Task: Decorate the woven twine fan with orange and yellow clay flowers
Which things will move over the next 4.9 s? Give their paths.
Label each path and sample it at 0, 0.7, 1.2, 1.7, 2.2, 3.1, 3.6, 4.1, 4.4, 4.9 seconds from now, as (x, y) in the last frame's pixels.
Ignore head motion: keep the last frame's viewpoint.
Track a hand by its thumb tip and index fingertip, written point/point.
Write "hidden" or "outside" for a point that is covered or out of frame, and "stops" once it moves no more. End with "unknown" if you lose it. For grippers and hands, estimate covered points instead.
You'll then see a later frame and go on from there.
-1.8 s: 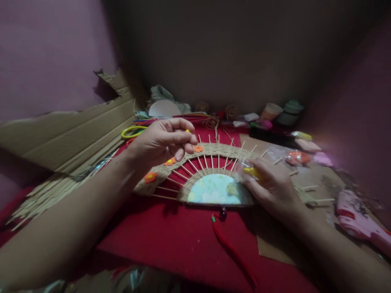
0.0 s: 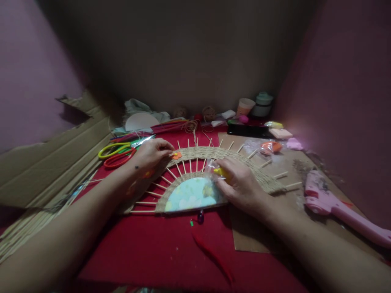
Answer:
yellow clay packet: (218, 171) (218, 171) (218, 170) (218, 171) (218, 170) (213, 168) (247, 134) stops
orange clay packet: (270, 147) (270, 147) (270, 147) (270, 147) (270, 147) (270, 147) (270, 147) (268, 146) (232, 141) (201, 166)
left hand: (173, 152)/(175, 152) (178, 159)/(173, 163) (178, 160)/(176, 165) (175, 157)/(175, 154) (175, 160)/(175, 163) (181, 160)/(187, 157) (182, 171)/(190, 171) (159, 145)/(169, 143) (169, 148)/(175, 144) (187, 166)/(190, 163)
right hand: (219, 176)/(211, 169) (219, 176)/(212, 170) (219, 176)/(212, 170) (219, 175)/(212, 169) (219, 174)/(213, 168) (214, 172)/(211, 166) (249, 134)/(249, 127) (269, 147)/(269, 148) (233, 151)/(230, 144) (203, 172)/(197, 163)

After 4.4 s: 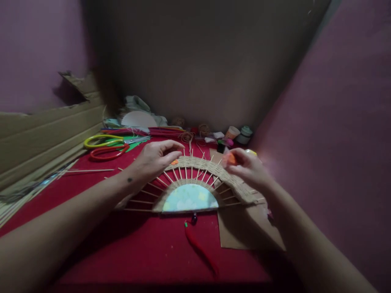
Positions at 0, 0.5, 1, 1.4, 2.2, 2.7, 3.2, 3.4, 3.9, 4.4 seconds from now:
orange clay packet: (229, 159) (206, 173) (204, 176) (207, 177) (204, 185) (208, 179) (223, 172) (229, 172) (233, 170) (233, 169)
small orange clay piece: hidden hidden hidden hidden hidden (192, 162) (186, 157) (184, 152) (181, 149) (178, 146)
left hand: (182, 154)/(185, 151) (197, 171)/(196, 169) (194, 175)/(197, 169) (193, 174)/(197, 174) (200, 182)/(202, 185) (192, 161)/(189, 165) (187, 157)/(188, 152) (183, 150)/(183, 153) (184, 150)/(185, 150) (181, 145)/(183, 146)
right hand: (229, 166)/(227, 161) (206, 178)/(203, 170) (206, 182)/(201, 172) (205, 184)/(202, 173) (199, 190)/(193, 180) (206, 184)/(201, 176) (219, 178)/(216, 170) (226, 177)/(224, 168) (229, 172)/(228, 165) (228, 172)/(227, 165)

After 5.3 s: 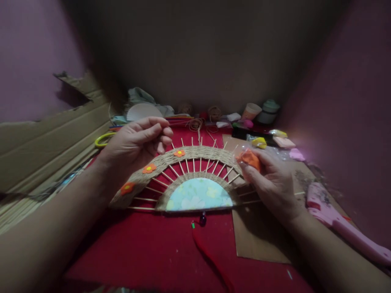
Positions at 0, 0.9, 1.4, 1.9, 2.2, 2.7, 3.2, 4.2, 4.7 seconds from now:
orange clay packet: (250, 160) (255, 154) (254, 155) (253, 156) (253, 155) (239, 163) (232, 172) (230, 173) (235, 170)
left hand: (164, 130)/(167, 126) (200, 149)/(199, 150) (194, 146)/(195, 148) (198, 149)/(193, 153) (200, 153)/(196, 152) (214, 146)/(213, 147) (223, 169)/(223, 167) (211, 153)/(210, 156) (205, 155)/(205, 146)
right hand: (243, 163)/(242, 155) (249, 157)/(247, 149) (247, 158)/(245, 151) (247, 160)/(246, 151) (247, 160)/(245, 151) (236, 168)/(232, 156) (228, 177)/(222, 165) (228, 179)/(222, 173) (232, 175)/(227, 162)

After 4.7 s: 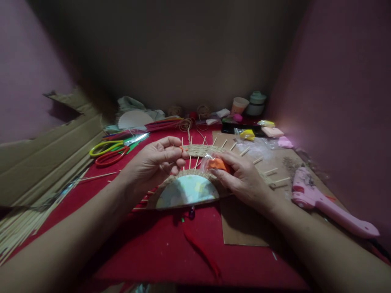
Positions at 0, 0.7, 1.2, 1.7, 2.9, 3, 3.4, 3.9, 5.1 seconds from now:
orange clay packet: (217, 164) (219, 162) (221, 160) (221, 160) (219, 162) (219, 162) (219, 162) (219, 163) (211, 170)
small orange clay piece: (185, 151) (185, 153) (175, 145) (179, 149) (185, 181) hidden hidden hidden hidden
left hand: (184, 153)/(182, 144) (186, 157)/(189, 153) (175, 142)/(177, 145) (180, 150)/(179, 150) (184, 186)/(187, 186) (184, 184)/(186, 184) (185, 178)/(186, 181) (185, 179)/(184, 183) (193, 167)/(195, 166)
right hand: (214, 169)/(209, 158) (215, 166)/(210, 156) (217, 165)/(213, 154) (217, 165)/(213, 154) (215, 167)/(212, 157) (215, 167)/(211, 157) (215, 168)/(213, 158) (215, 168)/(212, 157) (209, 176)/(203, 163)

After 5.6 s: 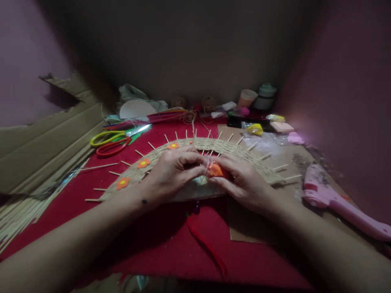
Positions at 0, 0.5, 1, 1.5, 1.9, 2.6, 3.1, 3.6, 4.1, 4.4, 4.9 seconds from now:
orange clay packet: (215, 169) (219, 163) (221, 163) (220, 163) (216, 169) (219, 165) (219, 165) (219, 166) (219, 165) (220, 165) (223, 162)
small orange clay piece: hidden (187, 139) (195, 151) hidden hidden (199, 149) (194, 148) (195, 146) (189, 143) (190, 145) hidden
left hand: (207, 168)/(210, 168) (191, 144)/(185, 150) (194, 153)/(200, 145) (202, 159)/(205, 159) (206, 168)/(207, 168) (197, 157)/(199, 152) (196, 149)/(189, 154) (196, 148)/(195, 149) (192, 144)/(184, 149) (194, 146)/(192, 146) (191, 141)/(193, 148)
right hand: (212, 177)/(203, 165) (218, 169)/(211, 161) (219, 168)/(213, 160) (217, 168)/(211, 159) (214, 175)/(207, 165) (217, 170)/(211, 161) (217, 170)/(211, 161) (217, 171)/(211, 163) (218, 170)/(212, 163) (218, 171)/(213, 163) (220, 166)/(215, 159)

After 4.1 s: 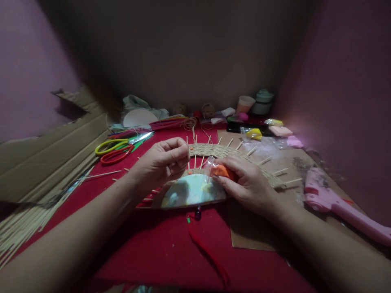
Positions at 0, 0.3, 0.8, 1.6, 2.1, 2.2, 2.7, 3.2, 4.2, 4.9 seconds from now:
orange clay packet: (219, 170) (219, 170) (222, 167) (224, 166) (224, 166) (224, 166) (223, 167) (217, 169) (214, 178) (217, 171)
small orange clay piece: (188, 151) (189, 152) hidden hidden hidden hidden hidden (191, 188) stops
left hand: (192, 150)/(184, 155) (193, 153)/(191, 152) (190, 148)/(193, 155) (193, 157)/(194, 163) (191, 187)/(192, 188) (190, 187)/(193, 189) (188, 187)/(194, 188) (199, 168)/(203, 167) (207, 180)/(206, 184) (195, 171)/(190, 174)
right hand: (217, 176)/(212, 168) (217, 176)/(212, 169) (220, 171)/(215, 165) (220, 171)/(216, 163) (221, 172)/(216, 164) (220, 171)/(216, 165) (220, 173)/(215, 164) (215, 175)/(209, 164) (211, 182)/(206, 177) (214, 177)/(208, 170)

